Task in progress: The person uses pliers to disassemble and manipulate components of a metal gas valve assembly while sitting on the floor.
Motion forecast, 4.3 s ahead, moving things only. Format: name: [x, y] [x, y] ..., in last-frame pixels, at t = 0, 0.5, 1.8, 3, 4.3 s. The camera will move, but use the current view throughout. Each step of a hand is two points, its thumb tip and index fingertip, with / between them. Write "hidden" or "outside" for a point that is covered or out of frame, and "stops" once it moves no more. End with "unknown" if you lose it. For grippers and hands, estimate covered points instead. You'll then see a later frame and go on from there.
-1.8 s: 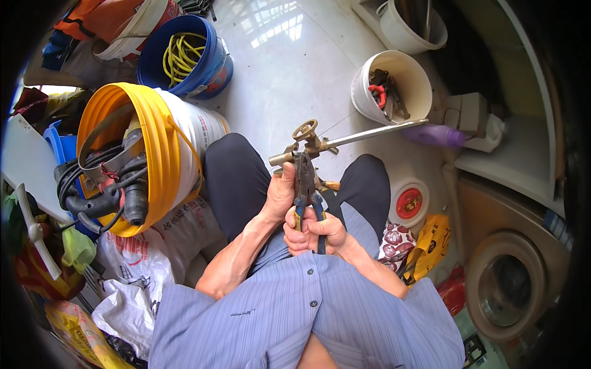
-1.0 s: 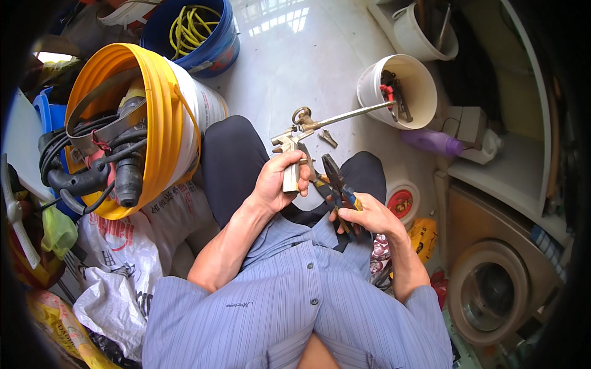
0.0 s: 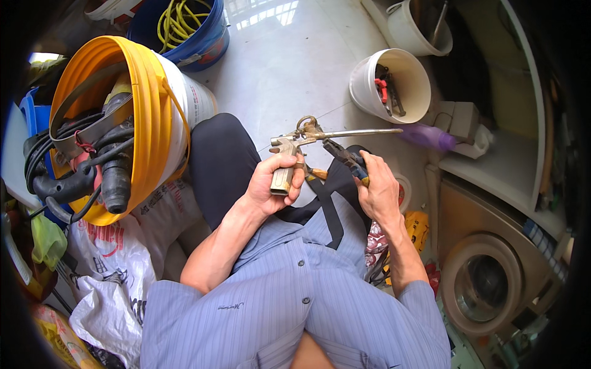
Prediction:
blue and yellow handled pliers: [350, 161] [349, 166] [342, 168] [325, 163] [325, 148]
gray metal pistol-grip valve body: [284, 165] [286, 170] [312, 171] [297, 159] [301, 149]
brass valve with long metal tube: [319, 135] [330, 139] [320, 131] [317, 126] [310, 123]
left hand: [288, 156]/[303, 161] [289, 166]/[302, 172] [332, 195]/[320, 180] [319, 176]/[309, 178] [325, 157]/[311, 163]
right hand: [360, 179]/[364, 152] [349, 184]/[352, 164] [344, 185]/[355, 162] [326, 189]/[328, 175] [335, 167]/[338, 154]

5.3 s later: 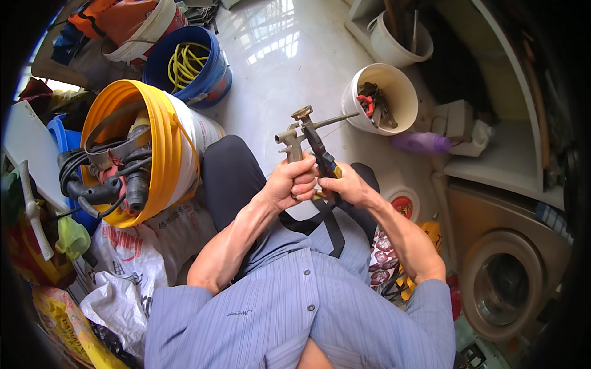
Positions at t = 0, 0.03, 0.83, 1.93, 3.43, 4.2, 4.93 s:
blue and yellow handled pliers: [322, 157] [323, 157] [322, 204] [316, 205] [325, 201] [378, 168] [376, 165]
gray metal pistol-grip valve body: [294, 151] [294, 151] [281, 168] [286, 167] [279, 163] [281, 168] [270, 158]
brass valve with long metal tube: [311, 123] [311, 122] [284, 134] [289, 141] [280, 130] [285, 136] [264, 128]
left hand: [311, 156]/[304, 167] [311, 157]/[304, 167] [301, 170]/[305, 164] [307, 165]/[305, 169] [301, 166]/[307, 173] [299, 168]/[302, 177] [292, 158]/[291, 163]
right hand: [322, 182]/[321, 178] [321, 184]/[319, 180] [332, 224]/[315, 226] [320, 211]/[296, 221] [333, 229]/[324, 224] [377, 167]/[384, 162] [306, 167]/[311, 167]

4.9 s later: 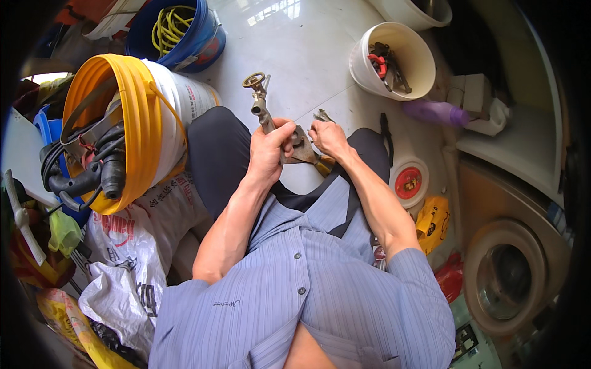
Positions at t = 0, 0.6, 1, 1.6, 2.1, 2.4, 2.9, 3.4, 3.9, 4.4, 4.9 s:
gray metal pistol-grip valve body: [267, 124] [260, 130] [261, 130] [263, 140] [345, 186] [371, 206] [390, 217] [391, 219] [392, 220] [390, 218] [389, 216]
brass valve with long metal tube: [260, 89] [253, 97] [254, 96] [272, 104] [385, 152] [415, 180] [438, 201] [441, 214] [440, 214] [434, 211] [435, 210]
left hand: [292, 123]/[292, 128] [283, 128]/[283, 134] [283, 128]/[281, 134] [283, 145]/[281, 152] [357, 191]/[368, 215] [390, 207]/[395, 207] [410, 224]/[416, 208] [411, 214]/[416, 222] [412, 214]/[411, 230] [408, 211]/[405, 228] [405, 214]/[414, 214]
right hand: [309, 132]/[314, 131] [302, 132]/[306, 131] [304, 129]/[308, 129] [344, 107]/[344, 106] [380, 170]/[386, 151] [407, 196]/[415, 184] [427, 215]/[440, 205] [431, 231]/[446, 219] [431, 231]/[444, 220] [426, 230]/[439, 217] [427, 228]/[439, 215]

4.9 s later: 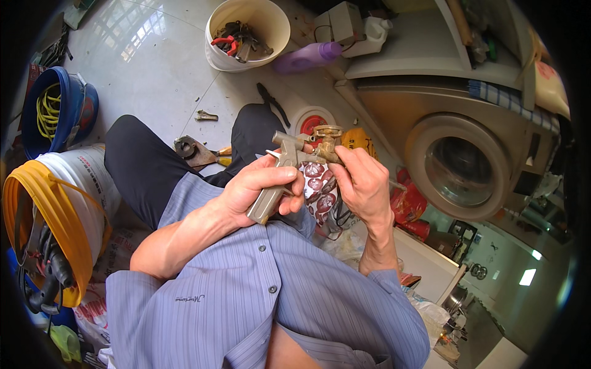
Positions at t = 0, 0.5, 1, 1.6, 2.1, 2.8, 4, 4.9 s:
gray metal pistol-grip valve body: [278, 176] [274, 173] [273, 169] [273, 167] [270, 166] [247, 153] [234, 152] [223, 164]
brass valve with long metal tube: [327, 147] [325, 146] [322, 142] [324, 142] [317, 140] [293, 134] [276, 132] [261, 134]
left hand: [291, 166]/[305, 162] [289, 173]/[305, 149] [289, 163]/[295, 174] [290, 175]/[304, 146] [288, 176]/[300, 148] [256, 141]/[262, 145] [244, 140]/[244, 143] [238, 155]/[235, 166]
right hand: [333, 166]/[337, 148] [332, 165]/[337, 147] [330, 163]/[334, 144] [328, 159]/[331, 145] [324, 158]/[327, 146] [343, 154]/[351, 143] [329, 144]/[342, 146] [299, 137]/[321, 137]

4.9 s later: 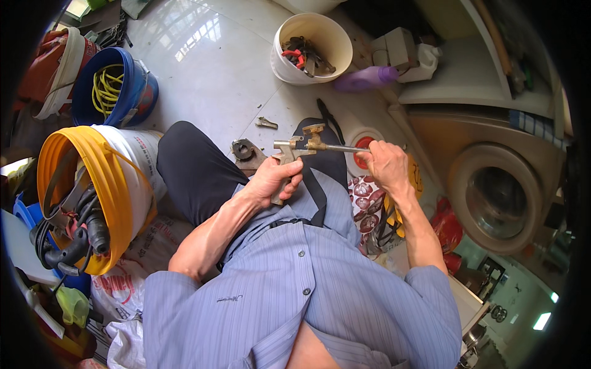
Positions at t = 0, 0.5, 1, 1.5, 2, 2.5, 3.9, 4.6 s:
gray metal pistol-grip valve body: [285, 168] [281, 170] [269, 175] [262, 187] [258, 193] [266, 199] [246, 164] [255, 163]
brass valve with long metal tube: [323, 145] [317, 147] [297, 147] [283, 150] [298, 172] [302, 178] [285, 154] [294, 151]
left hand: [301, 161]/[296, 172] [297, 162]/[295, 169] [284, 167]/[287, 170] [276, 178]/[286, 180] [271, 189]/[271, 204] [283, 198]/[281, 206] [280, 157]/[277, 142] [289, 158]/[285, 140]
right hand: [357, 153]/[376, 155] [351, 158]/[367, 161] [329, 150]/[344, 149] [317, 141]/[334, 136] [340, 182]/[355, 187] [335, 186]/[355, 185] [305, 184]/[299, 199] [311, 180]/[306, 185]

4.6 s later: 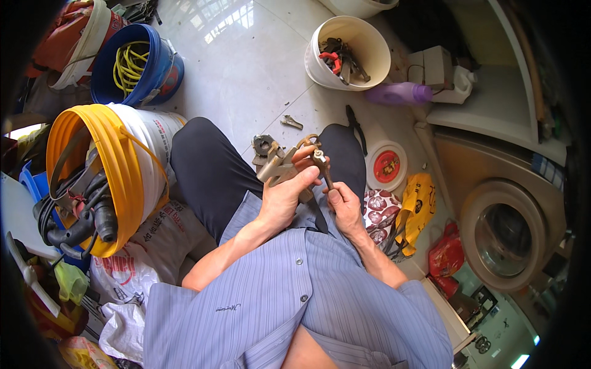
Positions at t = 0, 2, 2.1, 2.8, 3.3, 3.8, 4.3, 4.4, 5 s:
gray metal pistol-grip valve body: [278, 168] [268, 164] [269, 163] [278, 168] [290, 176] [308, 188] [309, 175] [304, 164] [291, 145]
brass valve with long metal tube: [319, 161] [317, 159] [318, 159] [325, 155] [332, 159] [340, 166] [351, 162] [354, 160] [350, 153]
left hand: [315, 170]/[312, 148] [307, 169]/[301, 167] [308, 170]/[301, 168] [316, 174]/[304, 159] [323, 180]/[313, 173] [338, 190]/[322, 178] [343, 184]/[330, 174] [343, 179]/[333, 171] [336, 163]/[327, 161]
right hand: [331, 191]/[324, 195] [338, 176]/[337, 172] [339, 175]/[337, 172] [343, 172]/[335, 171] [342, 173]/[338, 165] [344, 172]/[352, 155] [355, 167]/[362, 154] [357, 166]/[365, 152] [348, 167]/[357, 150]

